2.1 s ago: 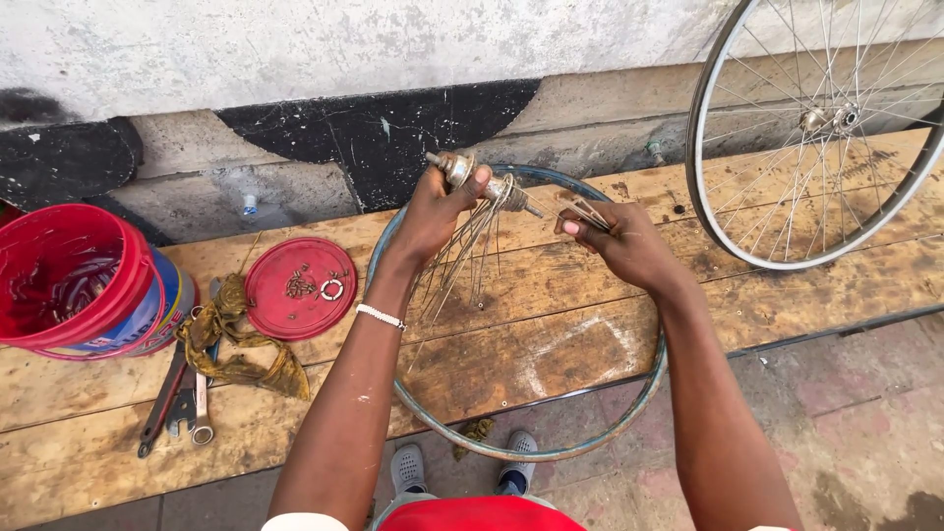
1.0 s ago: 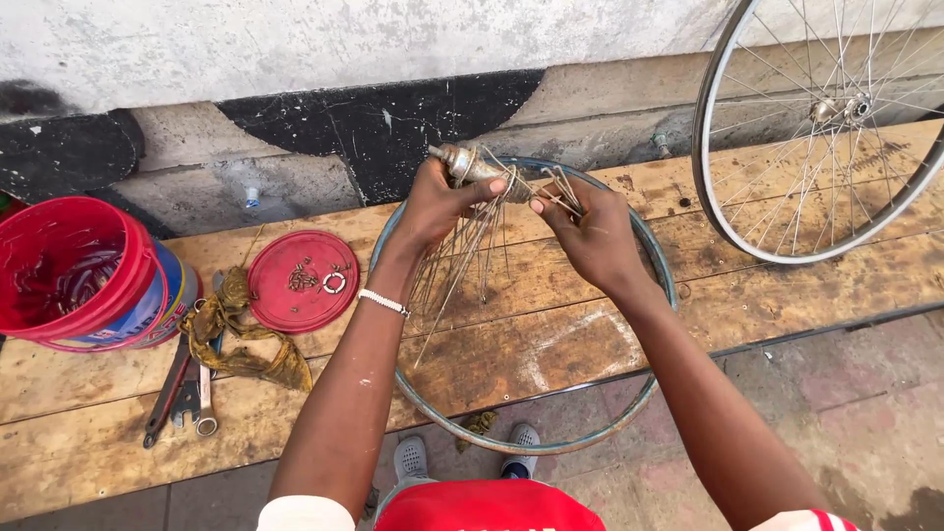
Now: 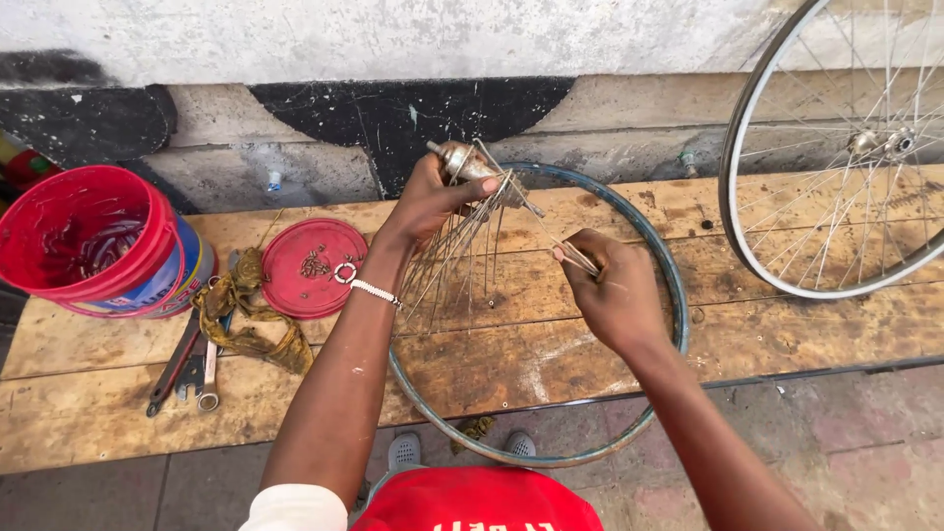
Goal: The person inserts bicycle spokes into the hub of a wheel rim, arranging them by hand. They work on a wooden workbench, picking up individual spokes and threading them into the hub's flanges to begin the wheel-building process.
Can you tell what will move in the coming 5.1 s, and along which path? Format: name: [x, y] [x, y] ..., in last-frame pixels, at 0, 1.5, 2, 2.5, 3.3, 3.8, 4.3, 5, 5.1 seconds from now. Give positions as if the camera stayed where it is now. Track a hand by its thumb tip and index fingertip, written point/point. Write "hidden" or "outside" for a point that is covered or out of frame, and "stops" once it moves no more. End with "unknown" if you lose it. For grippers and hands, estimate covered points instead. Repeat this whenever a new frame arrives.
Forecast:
metal wheel hub with spokes: [484, 174] [538, 235] [528, 205] [497, 160] [495, 184] [516, 172] [522, 167] [546, 197] [551, 202]
bundle of loose spokes: [580, 260] [549, 140] [647, 101] [563, 230] [626, 214] [595, 231] [542, 214] [616, 194] [613, 191]
left hand: [498, 182]/[483, 164] [549, 254]/[566, 205] [534, 216]/[544, 187] [504, 203]/[476, 164] [508, 233]/[505, 147] [523, 214]/[511, 119] [530, 214]/[514, 135] [543, 238]/[541, 140] [548, 245]/[550, 140]
right hand: [558, 261]/[553, 262] [529, 110]/[521, 117] [671, 20]/[646, 49] [526, 205]/[529, 215] [577, 207]/[575, 211] [549, 210]/[550, 220] [529, 209]/[535, 219] [585, 161]/[585, 181] [567, 149]/[570, 164]

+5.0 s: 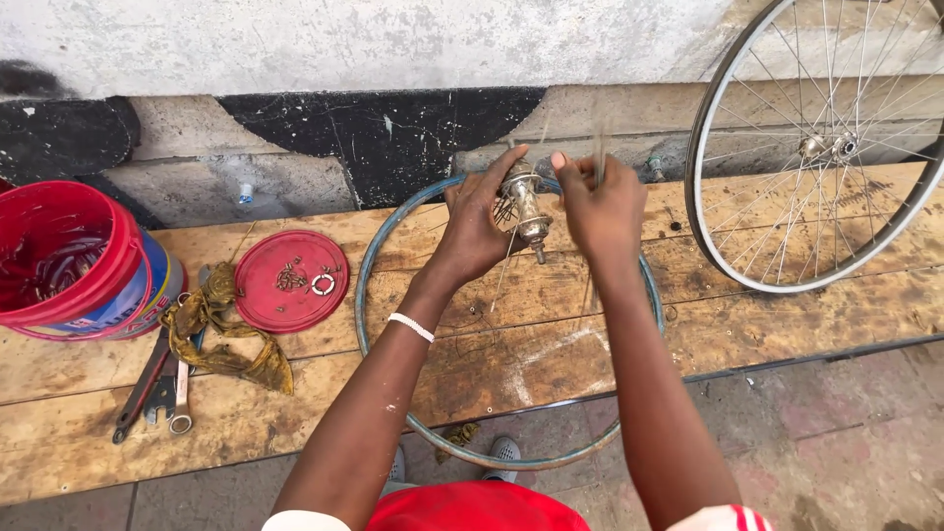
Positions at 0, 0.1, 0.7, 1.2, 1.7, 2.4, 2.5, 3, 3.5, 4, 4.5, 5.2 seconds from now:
metal wheel hub with spokes: [527, 204] [532, 208] [535, 232] [548, 242] [527, 250] [439, 216] [433, 219] [441, 220] [455, 227] [474, 209] [491, 222] [474, 213]
bundle of loose spokes: [596, 199] [593, 197] [608, 147] [636, 163] [621, 233] [580, 303] [574, 315] stops
small bunch of loose spokes: hidden hidden hidden hidden hidden hidden hidden hidden hidden hidden [565, 216] [531, 258]
left hand: [525, 243]/[520, 148] [531, 250]/[529, 148] [529, 277]/[546, 173] [541, 285]/[571, 187] [533, 302]/[549, 195] [460, 250]/[461, 173] [456, 243]/[458, 179] [476, 229]/[465, 222] [495, 270]/[464, 190] [519, 264]/[484, 154] [508, 271]/[484, 142] [484, 265]/[451, 147]
right hand: [563, 167]/[564, 187] [545, 156]/[548, 171] [632, 108]/[608, 123] [661, 139]/[643, 143] [617, 163]/[609, 178] [550, 241]/[550, 239] [543, 225]/[541, 231] [474, 280]/[495, 240] [519, 247]/[509, 235] [511, 250]/[516, 229] [571, 213]/[557, 215] [525, 255]/[521, 258]

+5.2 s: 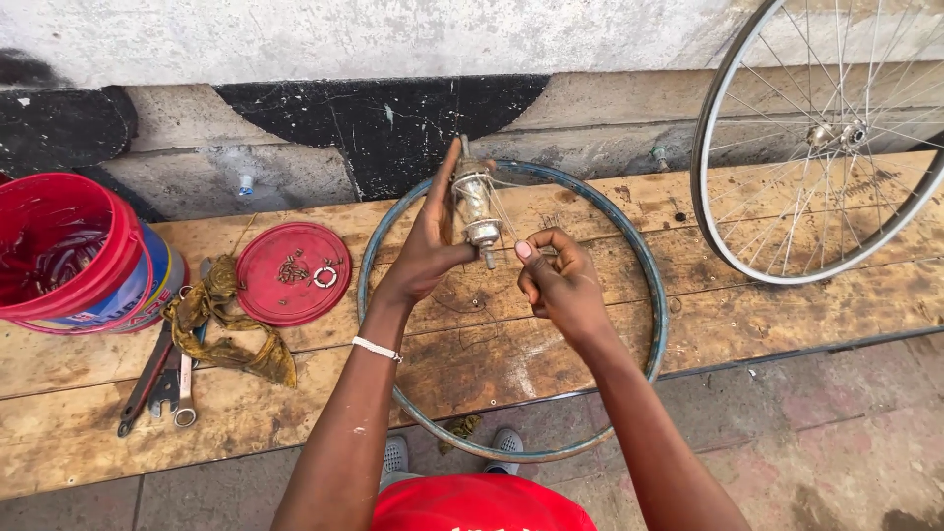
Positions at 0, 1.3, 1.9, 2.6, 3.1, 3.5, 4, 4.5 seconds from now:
metal wheel hub with spokes: [476, 205] [499, 216] [500, 219] [494, 215] [503, 213] [474, 193] [455, 193] [475, 216]
small bunch of loose spokes: [534, 251] [548, 254] [562, 259] [557, 257] [548, 249] [528, 246] [514, 262] [529, 174]
left hand: [486, 258]/[453, 137] [509, 216]/[483, 150] [516, 221]/[492, 149] [513, 219]/[494, 145] [521, 210]/[507, 145] [479, 173]/[461, 124] [467, 164]/[446, 129] [506, 198]/[495, 147]
right hand: [528, 248]/[523, 251] [546, 248]/[546, 248] [543, 249]/[549, 246] [550, 244]/[549, 239] [534, 239]/[535, 231] [537, 253]/[532, 234] [514, 256]/[505, 253] [523, 166]/[518, 169]

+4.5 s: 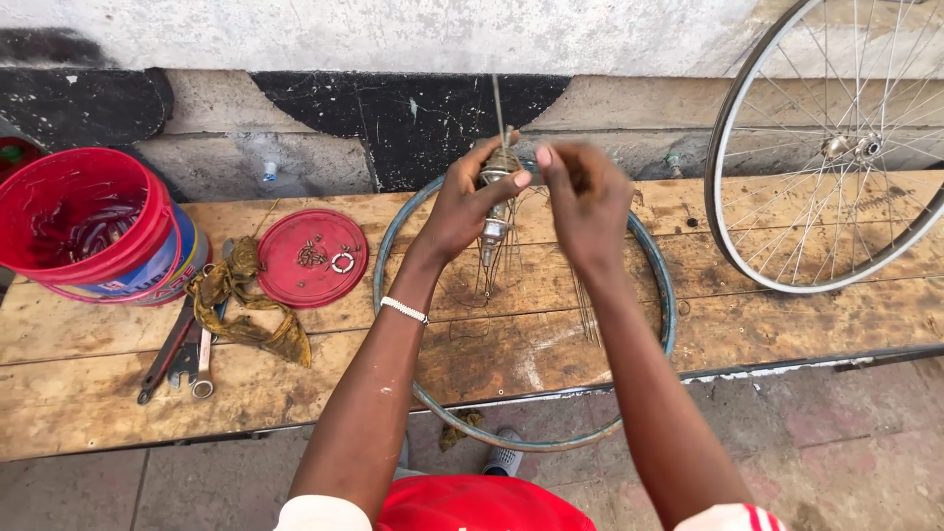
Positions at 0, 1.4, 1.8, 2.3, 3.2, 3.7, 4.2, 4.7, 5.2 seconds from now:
metal wheel hub with spokes: [499, 199] [474, 192] [466, 190] [468, 195] [475, 199] [478, 212] [498, 214] [497, 211] [477, 186]
small bunch of loose spokes: [553, 159] [531, 212] [564, 243] [544, 239] [513, 244] [472, 148] [461, 28] [505, 146] [531, 215]
left hand: [531, 181]/[520, 133] [470, 144]/[484, 116] [443, 138]/[467, 129] [431, 122]/[460, 147] [421, 129]/[479, 145] [404, 134]/[497, 139] [475, 141]/[493, 112] [496, 145]/[519, 164] [460, 137]/[459, 135]
right hand: [548, 152]/[543, 155] [499, 219]/[499, 216] [535, 235]/[537, 228] [551, 239]/[536, 231] [500, 231]/[501, 227] [465, 156]/[468, 155] [456, 37]/[469, 59] outside/[567, 4] [502, 239]/[517, 231]

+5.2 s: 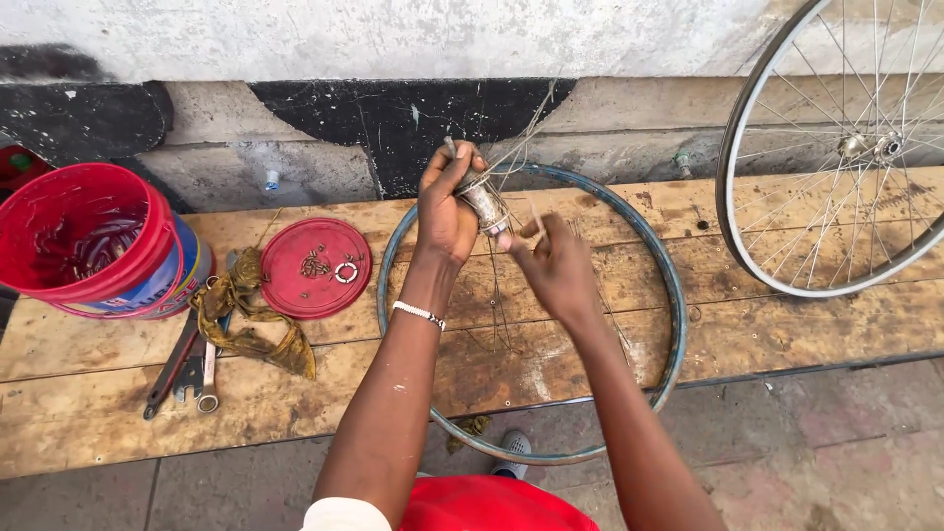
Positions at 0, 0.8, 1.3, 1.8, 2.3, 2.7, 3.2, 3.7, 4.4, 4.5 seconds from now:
metal wheel hub with spokes: [482, 199] [486, 202] [488, 199] [487, 206] [519, 223] [493, 215] [498, 213] [489, 218] [483, 245] [483, 261]
small bunch of loose spokes: [538, 229] [571, 256] [546, 240] [522, 192] [481, 47] [625, 70] [594, 275] hidden hidden hidden
left hand: [464, 150]/[463, 148] [445, 144]/[470, 153] [435, 144]/[476, 152] [433, 158]/[484, 160] [479, 163]/[498, 129] [489, 174]/[476, 167] [489, 166]/[475, 167] [469, 173]/[461, 168] [462, 205]/[464, 191] [484, 233]/[471, 204]
right hand: [509, 254]/[524, 245] [521, 251]/[537, 246] [506, 227]/[518, 213] [489, 185]/[494, 187] [466, 46]/[478, 75] [606, 63]/[594, 105] [581, 252]/[594, 253] [529, 201]/[522, 216] [495, 225]/[493, 168] [495, 238]/[487, 173]

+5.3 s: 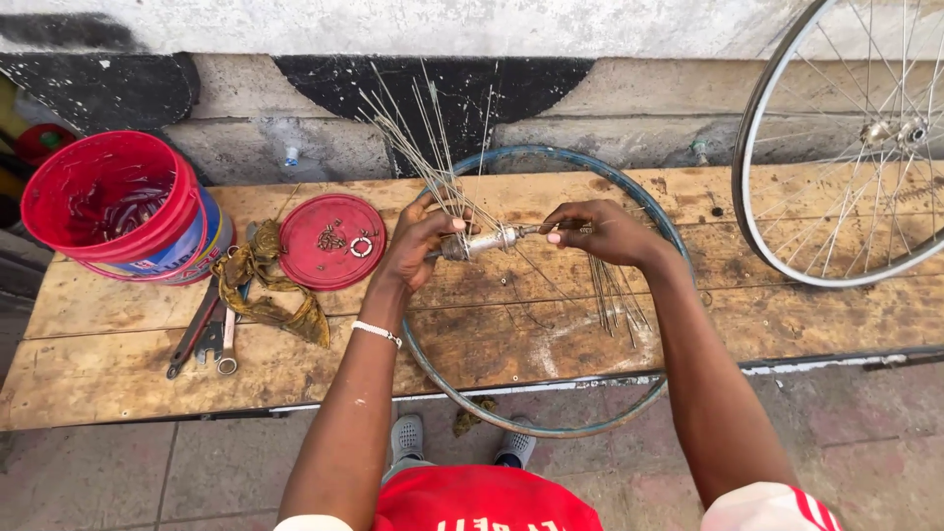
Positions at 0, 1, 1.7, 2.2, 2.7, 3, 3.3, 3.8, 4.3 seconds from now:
metal wheel hub with spokes: [482, 240] [477, 267] [476, 269] [476, 265] [476, 267] [478, 267] [470, 265] [501, 230] [537, 196]
left hand: [464, 224]/[460, 189] [482, 245]/[483, 204] [475, 256]/[468, 223] [467, 238]/[457, 219] [451, 214]/[454, 209] [445, 211]/[460, 213] [469, 237]/[460, 246] [476, 195]/[479, 206] [515, 198]/[509, 198]
right hand: [554, 240]/[542, 233] [488, 247]/[507, 220] [485, 256]/[491, 238] [482, 239]/[481, 233] [497, 242]/[510, 227] [466, 240]/[464, 229] [462, 289]/[462, 300] [494, 270]/[487, 261] [528, 254]/[529, 247]

